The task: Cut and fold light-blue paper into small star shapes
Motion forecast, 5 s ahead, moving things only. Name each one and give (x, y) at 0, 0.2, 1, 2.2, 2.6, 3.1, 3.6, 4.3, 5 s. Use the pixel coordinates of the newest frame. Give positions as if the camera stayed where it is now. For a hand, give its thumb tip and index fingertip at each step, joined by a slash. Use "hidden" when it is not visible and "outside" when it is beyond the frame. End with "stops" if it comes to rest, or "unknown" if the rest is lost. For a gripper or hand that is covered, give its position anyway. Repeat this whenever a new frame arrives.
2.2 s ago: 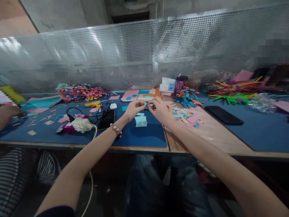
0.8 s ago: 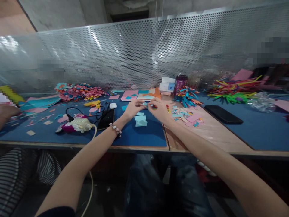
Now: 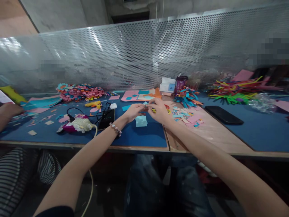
small light-blue paper cutout: (146, 104) (147, 106) (147, 107) (146, 108) (146, 108) (146, 106) (148, 107) (147, 109) (149, 110)
left hand: (146, 105)/(149, 109) (148, 107)/(150, 111) (149, 109)/(148, 114) (146, 107)/(146, 112) (146, 106)/(147, 111) (146, 105)/(147, 109) (147, 107)/(147, 110) (147, 109)/(146, 112) (149, 110)/(145, 114)
right hand: (149, 107)/(146, 107) (151, 103)/(149, 105) (150, 106)/(149, 109) (148, 107)/(148, 109) (148, 107)/(148, 108) (148, 110)/(145, 106) (148, 103)/(149, 107) (148, 107)/(148, 109) (149, 106)/(153, 111)

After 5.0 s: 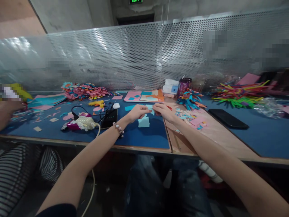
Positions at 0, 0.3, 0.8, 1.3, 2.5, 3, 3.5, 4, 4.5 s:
small light-blue paper cutout: (152, 111) (152, 112) (154, 111) (146, 111) hidden hidden hidden hidden hidden
light-blue paper sheet: hidden hidden (142, 114) (142, 114) hidden (146, 112) (144, 112) (145, 109) (146, 105)
left hand: (152, 111)/(148, 115) (152, 112)/(148, 114) (140, 101)/(141, 105) (145, 109)/(145, 109) (141, 124)/(148, 116) (146, 114)/(146, 115) (146, 108)/(147, 114) (145, 109)/(145, 110) (146, 106)/(148, 107)
right hand: (152, 107)/(156, 112) (151, 110)/(154, 114) (153, 108)/(157, 111) (144, 109)/(148, 113) unknown

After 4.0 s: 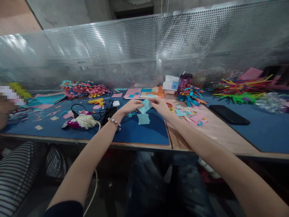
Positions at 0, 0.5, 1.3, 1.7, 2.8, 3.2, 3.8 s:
light-blue paper sheet: (144, 107) (146, 102) (142, 101) stops
left hand: (145, 106)/(145, 108) (146, 103)/(148, 104) (145, 101)/(148, 104) (146, 102)/(149, 103) (144, 99)/(148, 102) (144, 99)/(147, 102) (145, 101)/(148, 104)
right hand: (150, 103)/(148, 101) (152, 99)/(152, 99) (148, 106)/(145, 106) (152, 98)/(148, 101) (150, 108)/(147, 106) (148, 109)/(147, 111) (166, 92)/(163, 93)

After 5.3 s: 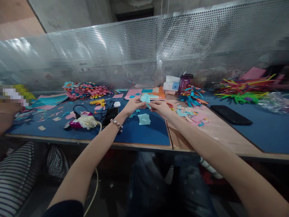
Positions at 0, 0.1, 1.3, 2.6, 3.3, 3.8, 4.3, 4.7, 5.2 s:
right hand: (149, 104)/(149, 105) (148, 104)/(149, 104) (148, 103)/(147, 103) (147, 105)/(148, 107) (146, 107)/(148, 108) (146, 107)/(147, 111) (146, 106)/(148, 112) (147, 106)/(149, 112) (148, 108)/(150, 111)

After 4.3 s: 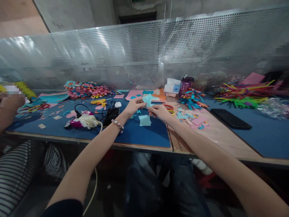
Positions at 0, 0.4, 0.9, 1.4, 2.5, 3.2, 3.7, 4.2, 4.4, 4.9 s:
light-blue paper sheet: (147, 100) (148, 101) (150, 103) (150, 104) (151, 105) (151, 103) stops
left hand: (147, 104)/(147, 104) (147, 105)/(148, 103) (148, 108)/(149, 108) (148, 109)/(148, 109) (150, 109)/(151, 106) (150, 108)/(150, 106) (152, 111)/(152, 109) (151, 109)/(149, 111) (151, 108)/(149, 109) (146, 101)/(145, 102)
right hand: (147, 108)/(149, 113) (148, 108)/(150, 113) (150, 110)/(151, 112) (149, 110)/(152, 112) (152, 104)/(154, 107) (150, 106)/(153, 109) (150, 105)/(153, 109) (152, 103)/(154, 108) (153, 101)/(154, 106) (151, 106)/(151, 108)

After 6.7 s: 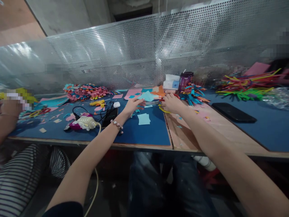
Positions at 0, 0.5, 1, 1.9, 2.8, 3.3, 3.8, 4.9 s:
light-blue paper sheet: (147, 96) (153, 104) (152, 101) (141, 92) (141, 93) (142, 93) (143, 94) (149, 101)
scissors with yellow and red handles: (162, 107) (150, 97) (148, 99) (142, 103) (144, 104) (145, 104) (145, 104) (145, 97)
left hand: (144, 100)/(145, 101) (149, 105)/(151, 104) (148, 103)/(150, 104) (140, 96)/(142, 96) (140, 97)/(141, 97) (140, 97)/(141, 97) (140, 98)/(141, 98) (145, 101)/(146, 103)
right hand: (161, 106)/(163, 102) (153, 103)/(156, 96) (157, 101)/(157, 99) (147, 109)/(145, 106) (174, 91)/(174, 92) (180, 102)/(180, 101) (178, 97)/(182, 100) (151, 107)/(153, 105)

